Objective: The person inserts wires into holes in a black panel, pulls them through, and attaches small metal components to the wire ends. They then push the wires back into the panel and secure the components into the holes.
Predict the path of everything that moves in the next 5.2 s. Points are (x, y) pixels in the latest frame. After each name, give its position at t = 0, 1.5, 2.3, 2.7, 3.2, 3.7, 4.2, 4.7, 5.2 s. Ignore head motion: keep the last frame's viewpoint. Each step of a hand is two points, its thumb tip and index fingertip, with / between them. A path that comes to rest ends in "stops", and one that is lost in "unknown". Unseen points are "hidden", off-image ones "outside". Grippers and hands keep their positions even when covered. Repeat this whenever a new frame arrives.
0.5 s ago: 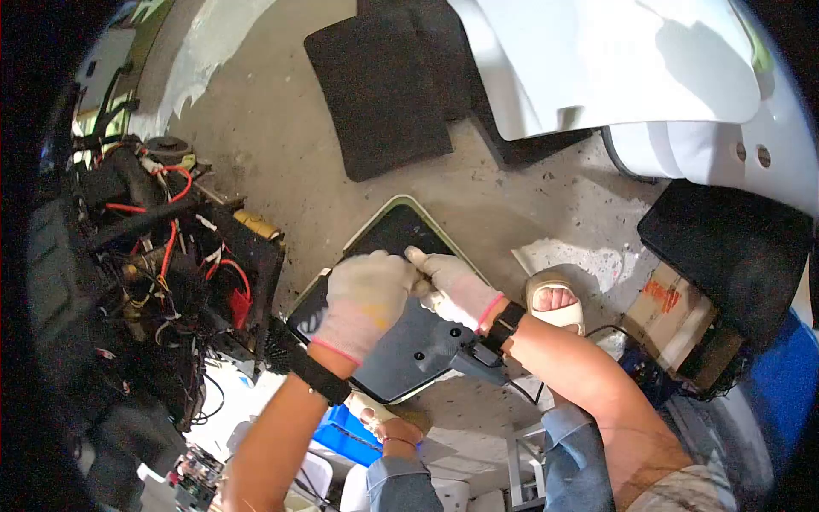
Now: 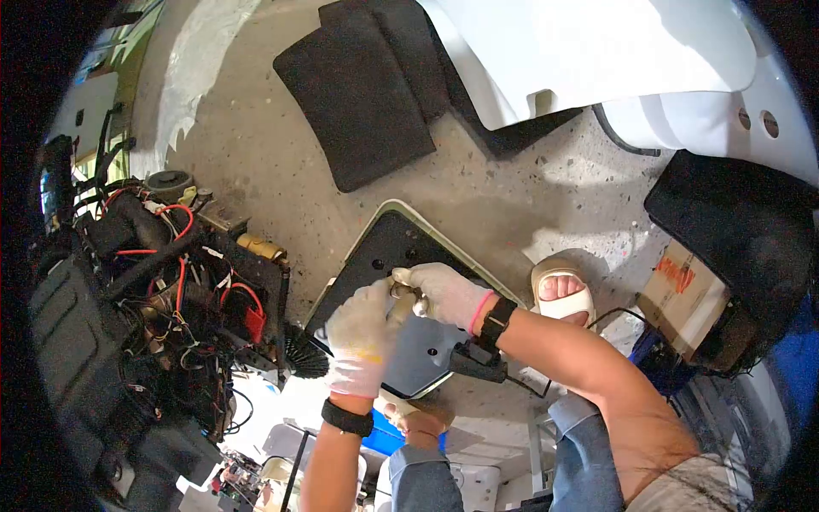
thin metal hex key: (407, 289) (399, 284) stops
left hand: (401, 289)/(384, 285) (387, 281)/(398, 297) (398, 300)/(376, 299) (401, 276)/(396, 290) (397, 286)/(392, 296) (396, 282)/(388, 291) (398, 292)/(383, 299) (388, 273)/(399, 288) (396, 288)/(397, 297)

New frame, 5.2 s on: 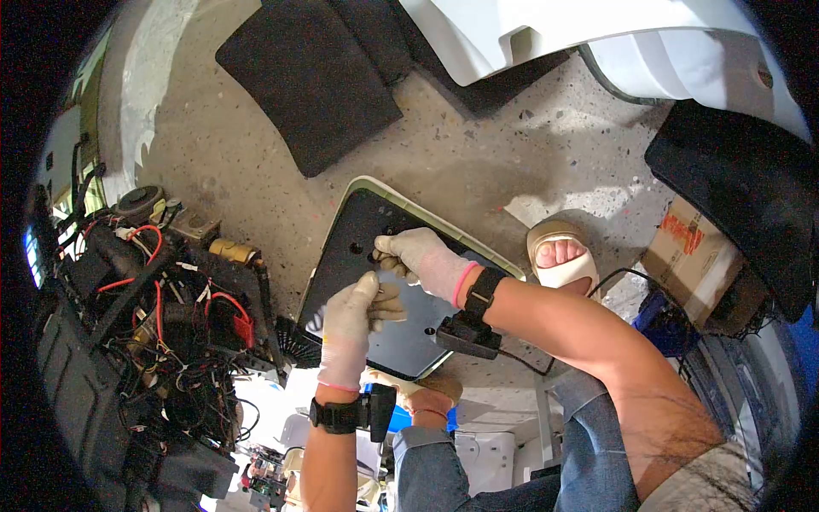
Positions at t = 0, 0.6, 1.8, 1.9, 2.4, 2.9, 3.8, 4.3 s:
thin metal hex key: (377, 262) (364, 274) (366, 267) (368, 267) (370, 270) (374, 271) (378, 331) outside
left hand: (376, 276)/(379, 285) (350, 271)/(373, 286) (377, 281)/(356, 273) (374, 281)/(354, 274) (372, 277)/(369, 295) (372, 278)/(366, 293) (365, 410)/(357, 392) outside
right hand: (375, 241)/(378, 257) (366, 256)/(362, 273) (367, 250)/(365, 269) (368, 255)/(367, 273) (369, 251)/(371, 268) (374, 254)/(373, 272) (368, 339)/(381, 330) outside

